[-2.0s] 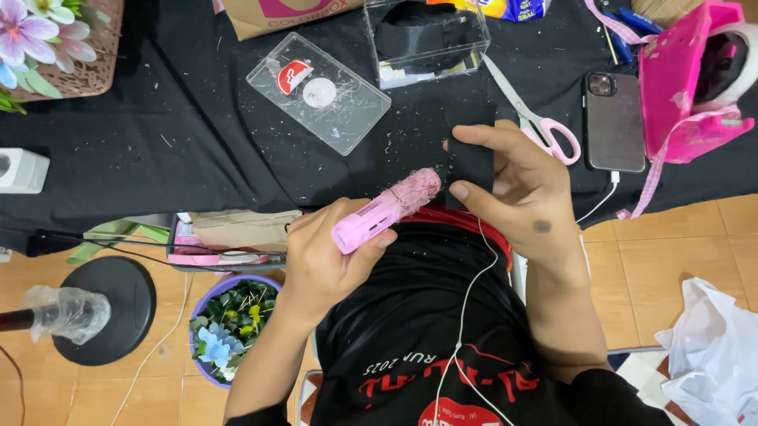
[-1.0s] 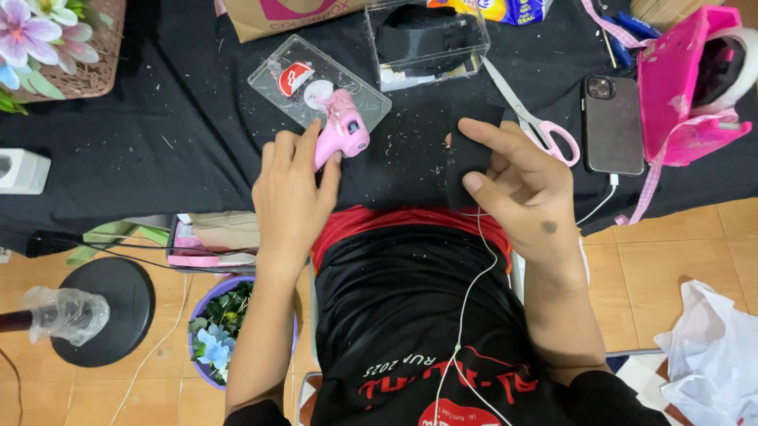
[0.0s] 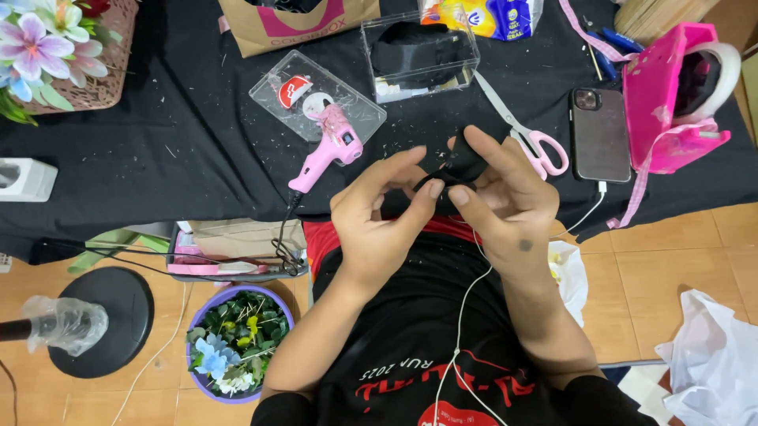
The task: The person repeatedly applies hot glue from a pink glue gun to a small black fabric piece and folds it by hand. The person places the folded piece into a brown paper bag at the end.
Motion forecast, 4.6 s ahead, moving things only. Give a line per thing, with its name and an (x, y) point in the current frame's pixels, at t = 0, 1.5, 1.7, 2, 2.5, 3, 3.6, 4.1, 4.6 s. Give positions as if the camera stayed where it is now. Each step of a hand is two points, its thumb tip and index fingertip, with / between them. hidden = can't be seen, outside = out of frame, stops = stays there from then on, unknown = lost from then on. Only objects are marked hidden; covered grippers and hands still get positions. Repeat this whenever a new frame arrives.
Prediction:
small black fabric piece: (458, 166) (454, 174) (446, 179) (444, 181) (440, 184) (439, 184) (404, 178) (403, 208) (415, 196)
left hand: (436, 185)/(423, 158) (437, 205)/(431, 202) (437, 202)/(429, 197) (431, 205)/(422, 200) (428, 207)/(390, 213) (424, 204)/(376, 198) (384, 173)/(386, 158) (389, 212)/(368, 195) (413, 219)/(391, 170)
right hand: (455, 187)/(472, 134) (447, 189)/(457, 152) (440, 197)/(445, 161) (440, 201)/(442, 166) (439, 208)/(436, 169) (434, 214)/(433, 167) (439, 185)/(417, 151) (427, 226)/(424, 221) (438, 206)/(460, 186)

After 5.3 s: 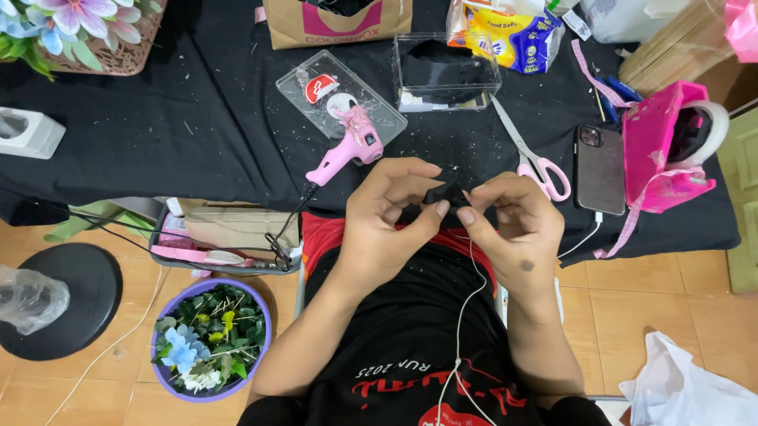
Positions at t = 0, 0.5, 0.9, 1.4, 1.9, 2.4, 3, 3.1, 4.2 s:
small black fabric piece: (447, 196) (448, 192) (449, 187) (439, 186) (448, 193) (456, 190) (433, 166) (435, 167) (454, 189)
left hand: (452, 207)/(443, 168) (455, 207)/(434, 165) (453, 210)/(431, 165) (440, 201)/(417, 160) (450, 209)/(434, 167) (455, 220)/(446, 163) (425, 186)/(402, 142) (426, 188)/(406, 142) (447, 209)/(415, 168)
right hand: (459, 210)/(478, 193) (463, 205)/(481, 192) (467, 201)/(484, 200) (462, 208)/(456, 198) (456, 204)/(466, 200) (464, 200)/(472, 198) (524, 173)/(510, 169) (539, 170)/(519, 178) (472, 195)/(489, 188)

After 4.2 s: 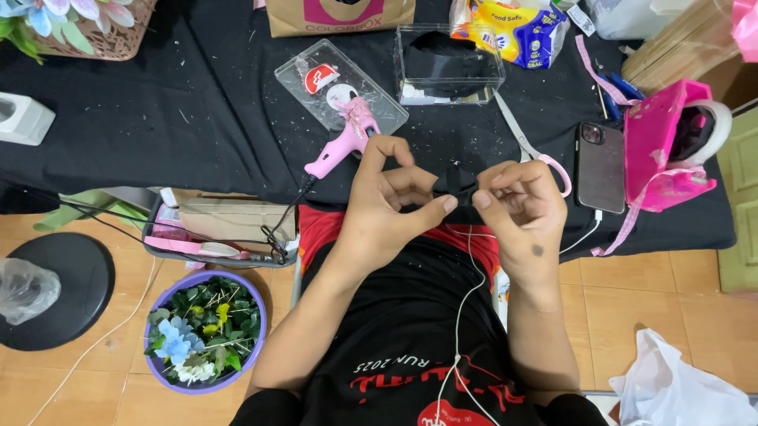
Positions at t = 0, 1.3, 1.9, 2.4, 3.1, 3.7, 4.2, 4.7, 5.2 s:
pink hot glue gun: (355, 133) (355, 133) (355, 133) (355, 133) (355, 133) (355, 133) (355, 133) (322, 97) (398, 188)
small black fabric piece: (457, 185) (468, 173) (454, 178) (453, 185) (455, 171) hidden hidden hidden hidden
small black fabric piece: hidden hidden hidden hidden hidden hidden (423, 52) (442, 85) (473, 138)
left hand: (449, 204)/(418, 163) (417, 179)/(422, 164) (442, 194)/(442, 193) (446, 200)/(450, 201) (430, 182)/(443, 178) outside (341, 113)/(325, 118) (319, 119)/(329, 122) (408, 205)/(395, 184)
right hand: (475, 191)/(493, 184) (490, 173)/(507, 168) (459, 189)/(479, 168) (454, 199)/(477, 156) (463, 182)/(477, 173) (518, 136)/(533, 128) (434, 64)/(435, 46) unknown

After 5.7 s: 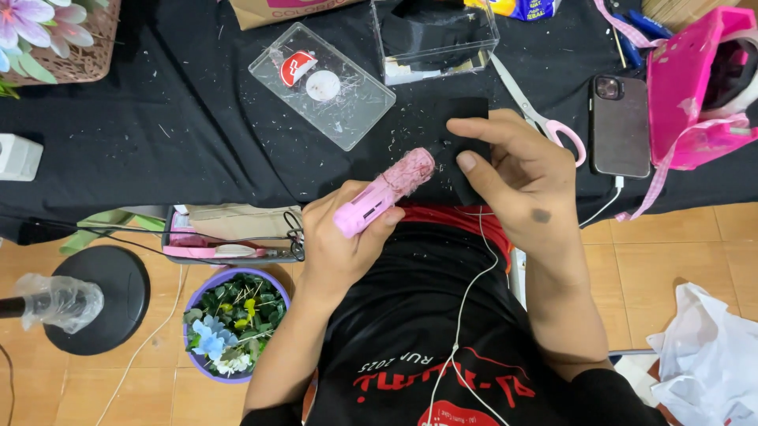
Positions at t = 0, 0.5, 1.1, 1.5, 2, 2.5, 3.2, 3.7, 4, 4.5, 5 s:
pink hot glue gun: (386, 191) (391, 205) (391, 184) (347, 122) stops
small black fabric piece: (464, 140) (475, 135) (466, 144) (468, 150) (461, 152) (476, 150) (472, 144) (469, 144) (468, 150) (460, 160) (452, 164)
left hand: (398, 211)/(380, 194) (403, 223)/(384, 202) (402, 199)/(379, 187) (337, 148)/(315, 108) (453, 182)/(448, 178) (461, 190)/(443, 156) (453, 183)/(443, 176) (451, 187)/(439, 178) (452, 209)/(441, 184) (441, 195)/(432, 187) (438, 191)/(406, 195)
right hand: (462, 154)/(454, 124) (462, 157)/(467, 112) (458, 171)/(462, 126) (469, 166)/(477, 119) (471, 169)/(484, 122) (463, 174)/(485, 125) (466, 174)/(483, 133) (464, 174)/(480, 135) (471, 172)/(488, 134) (458, 184)/(468, 148) (451, 190)/(460, 152)

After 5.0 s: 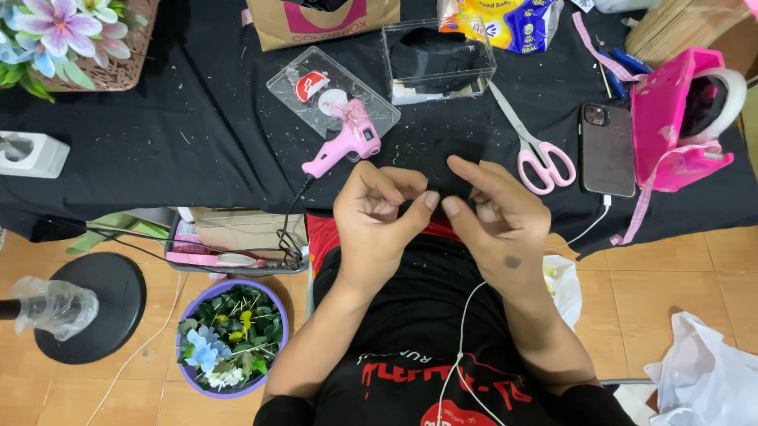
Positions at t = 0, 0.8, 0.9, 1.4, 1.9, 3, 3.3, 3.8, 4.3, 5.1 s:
small black fabric piece: (451, 173) (448, 173) (454, 170) (430, 165) (419, 209) (438, 186) (435, 185) (445, 191) (444, 179) (449, 173)
left hand: (438, 196)/(409, 199) (439, 205)/(399, 155) (448, 226)/(402, 139) (415, 174)/(414, 163) (405, 201)/(406, 187) (440, 201)/(418, 157) (433, 197)/(412, 157) (447, 208)/(432, 165) (453, 213)/(411, 133) (446, 206)/(386, 132)
right hand: (450, 197)/(458, 162) (445, 204)/(457, 164) (452, 198)/(469, 156) (439, 195)/(449, 153) (442, 224)/(442, 216) (456, 198)/(481, 193) (467, 199)/(465, 192) (457, 199)/(470, 195) (452, 195)/(478, 141) (471, 183)/(489, 160)

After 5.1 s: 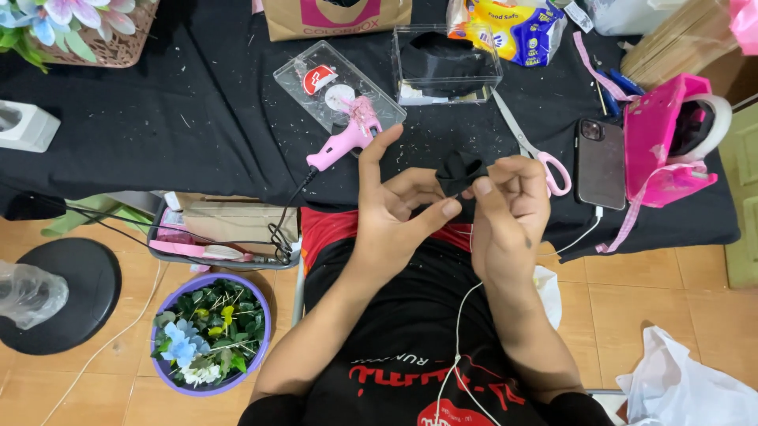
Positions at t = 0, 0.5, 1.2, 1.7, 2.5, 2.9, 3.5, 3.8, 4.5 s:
pink hot glue gun: (358, 130) (358, 130) (358, 130) (358, 130) (358, 130) (326, 105) (391, 224) (393, 210) (398, 218)
small black fabric piece: (459, 173) (443, 162) (451, 157) outside hidden hidden hidden hidden hidden
small black fabric piece: hidden hidden hidden hidden (421, 56) (449, 53) (471, 163) stops
left hand: (457, 204)/(401, 128) (436, 182)/(398, 162) (440, 176)/(410, 133) outside (357, 138)/(336, 106) (328, 128)/(331, 120) (400, 250)/(382, 214) (401, 232)/(386, 205) (407, 239)/(387, 217)
right hand: (480, 185)/(497, 163) (463, 180)/(473, 170) (469, 171)/(479, 164) (468, 165)/(482, 123) (431, 55)/(434, 42) (464, 79)/(479, 48) (460, 185)/(468, 144) (454, 189)/(458, 149) (456, 186)/(464, 146)

